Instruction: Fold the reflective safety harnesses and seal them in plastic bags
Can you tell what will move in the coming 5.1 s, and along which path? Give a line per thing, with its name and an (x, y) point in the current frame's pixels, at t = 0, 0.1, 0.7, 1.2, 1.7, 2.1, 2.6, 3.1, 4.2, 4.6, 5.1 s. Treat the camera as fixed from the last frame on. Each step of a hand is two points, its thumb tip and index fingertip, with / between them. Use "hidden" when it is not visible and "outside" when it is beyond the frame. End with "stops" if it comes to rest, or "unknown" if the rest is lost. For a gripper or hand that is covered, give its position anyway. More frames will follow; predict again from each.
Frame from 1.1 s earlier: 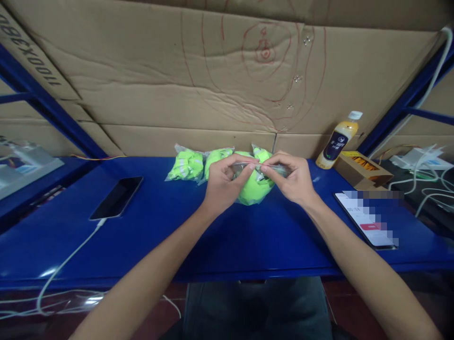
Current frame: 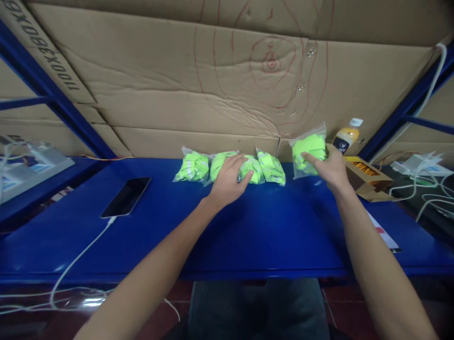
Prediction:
neon reflective harness: (309, 153) (309, 169) (323, 175) stops
clear zip bag: (309, 151) (309, 168) (323, 175) stops
neon reflective harness: (272, 168) (272, 168) (272, 168) (251, 161) (256, 179) (261, 190) (257, 188) (258, 179) (261, 169) (270, 170) (276, 163)
clear zip bag: (271, 167) (271, 167) (271, 167) (251, 157) (258, 177) (266, 185) (265, 190) (259, 175) (261, 168) (265, 169) (256, 169)
left hand: (254, 172)/(252, 160) (256, 184)/(255, 165) (253, 187)/(255, 170) (258, 163)/(253, 153) (255, 186)/(254, 162) (278, 195)/(256, 195) (263, 186)/(255, 197) (244, 169)/(241, 180) (245, 158)/(245, 153) (250, 161)/(251, 159) (241, 157)/(240, 165)
right hand: (301, 154)/(312, 149) (305, 165)/(314, 165) (267, 177)/(276, 161) (252, 190)/(262, 161) (275, 169)/(274, 175) (266, 181)/(267, 183) (264, 183)/(267, 188) (275, 174)/(278, 173) (275, 169)/(274, 175) (275, 173)/(274, 175) (283, 158)/(285, 159)

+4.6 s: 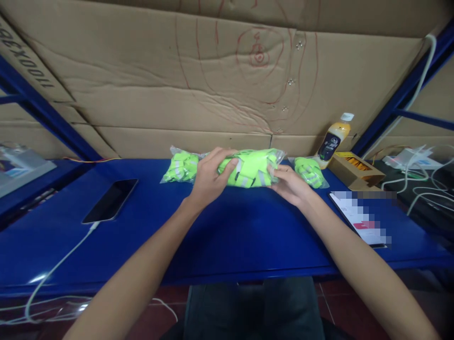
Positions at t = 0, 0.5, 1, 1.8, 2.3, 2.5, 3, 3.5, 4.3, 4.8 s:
neon reflective harness: (309, 172) (309, 172) (309, 172) (303, 166) (280, 147) (237, 147) (233, 170) (242, 190) (234, 192) (238, 195)
clear zip bag: (309, 172) (309, 172) (309, 172) (302, 167) (279, 140) (237, 141) (236, 169) (250, 183) (242, 188) (244, 192)
neon reflective harness: (252, 168) (261, 160) (282, 153) (268, 156) stops
clear zip bag: (254, 167) (245, 167) (237, 164) (270, 200) (262, 203) stops
left hand: (238, 159)/(240, 157) (229, 155)/(229, 163) (222, 156)/(223, 160) (251, 194)/(248, 196) (254, 171)/(249, 158) (248, 161)/(239, 142) (233, 186)/(242, 154) (252, 188)/(240, 192) (244, 189)/(240, 197) (246, 190)/(246, 199)
right hand: (264, 170)/(265, 173) (273, 154)/(276, 156) (291, 150)/(289, 157) (298, 170)/(309, 161) (271, 162)/(283, 136) (250, 182)/(252, 152) (260, 172)/(263, 183) (246, 187)/(247, 191) (243, 185)/(247, 190) (239, 191)/(249, 190)

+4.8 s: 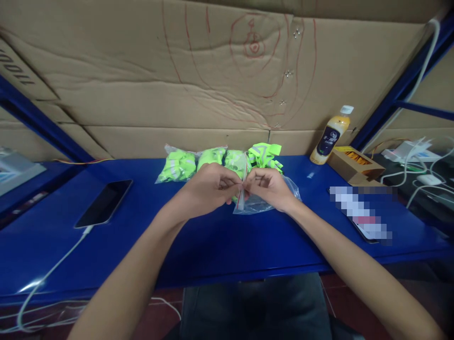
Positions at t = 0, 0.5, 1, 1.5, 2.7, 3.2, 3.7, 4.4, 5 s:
neon reflective harness: (235, 195) (236, 189) (237, 183) (235, 169) (293, 141) (285, 158) stops
clear zip bag: (241, 193) (242, 191) (243, 180) (240, 168) (176, 113) (274, 191) (270, 208) stops
left hand: (244, 189)/(244, 199) (238, 190)/(241, 196) (240, 173)/(240, 180) (245, 166)/(237, 151) (153, 127)/(161, 142) (241, 181)/(233, 193) (273, 222)/(280, 200) (270, 225)/(270, 199) (238, 179)/(242, 158)
right hand: (237, 191)/(247, 189) (242, 186)/(248, 190) (249, 187)/(240, 175) (252, 177)/(248, 171) (297, 143)/(300, 149) (282, 162)/(293, 167) (291, 150)/(291, 158) (280, 214)/(277, 193) (254, 176)/(250, 168)

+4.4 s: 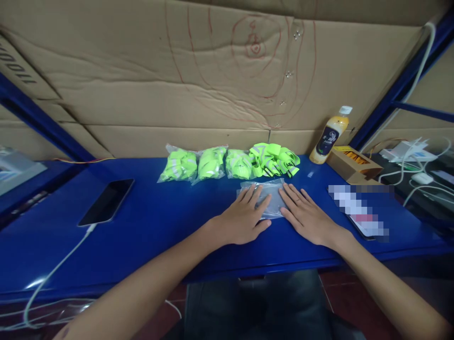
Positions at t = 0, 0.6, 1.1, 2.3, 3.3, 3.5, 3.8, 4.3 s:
neon reflective harness: (238, 164) (240, 164) (229, 135) (235, 171) (236, 184) (245, 165) (252, 161) (313, 122)
clear zip bag: (238, 163) (240, 163) (228, 133) (243, 170) (245, 180) (248, 165) (239, 165) (211, 137)
left hand: (271, 223)/(271, 198) (238, 178)/(243, 158) (215, 141)/(222, 139) (249, 185)/(240, 195) (241, 171)/(243, 180) (234, 167)/(229, 147) (222, 157)/(216, 167) (195, 146)/(193, 155)
right hand: (281, 212)/(277, 191) (255, 175)/(250, 167) (263, 162)/(263, 147) (246, 180)/(247, 183) (249, 180)/(244, 180) (258, 164)/(260, 163) (272, 153)/(273, 157) (329, 124)/(327, 127)

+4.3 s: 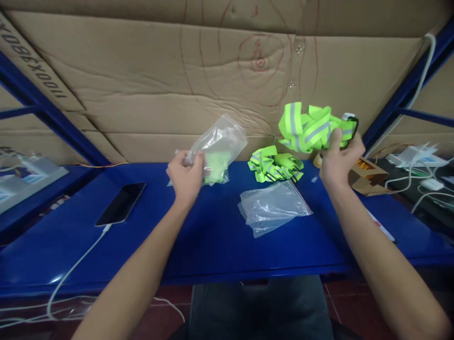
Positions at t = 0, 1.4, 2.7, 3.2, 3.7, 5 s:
neon reflective harness: (316, 128) (284, 157) (277, 157) stops
clear zip bag: (219, 144) (239, 175) stops
neon reflective harness: (216, 168) (219, 161) (249, 193) (247, 176) (229, 183) (295, 132)
clear zip bag: (216, 170) (220, 160) (259, 181) (246, 175) (228, 182) (211, 152)
left hand: (203, 153)/(201, 160) (218, 164)/(210, 160) (257, 189)/(247, 200) (231, 172)/(229, 182) (260, 182)/(254, 194) (211, 159)/(210, 152)
right hand: (331, 131)/(329, 133) (283, 162)/(280, 166) (257, 187)/(260, 193) (268, 179)/(271, 181) (253, 197)/(248, 192) (306, 151)/(305, 134)

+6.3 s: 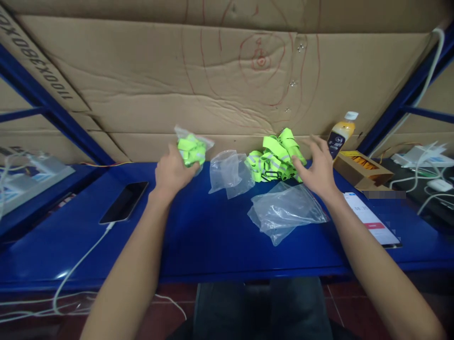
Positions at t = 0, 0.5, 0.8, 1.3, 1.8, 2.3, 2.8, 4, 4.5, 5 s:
neon reflective harness: (192, 150) (253, 183) (253, 185) (248, 190) (254, 183) (227, 190) (260, 176) (259, 180) (258, 178) (306, 142)
clear zip bag: (193, 147) (256, 180) (260, 180) (257, 190) (255, 182) (228, 190) (256, 174) (244, 172) (233, 172) (203, 144)
left hand: (204, 163)/(185, 147) (241, 206)/(253, 170) (263, 190)/(249, 194) (258, 200)/(249, 212) (238, 182)/(232, 196) (259, 195)/(256, 208) (231, 173)/(234, 160) (218, 157)/(208, 177) (214, 154)/(213, 172) (178, 144)/(189, 153)
right hand: (292, 157)/(297, 143) (266, 187)/(281, 195) (261, 193)/(265, 207) (256, 198)/(265, 206) (270, 186)/(276, 189) (255, 200)/(249, 199) (259, 187)/(260, 191) (272, 185)/(275, 180) (267, 183)/(268, 179) (308, 148)/(313, 150)

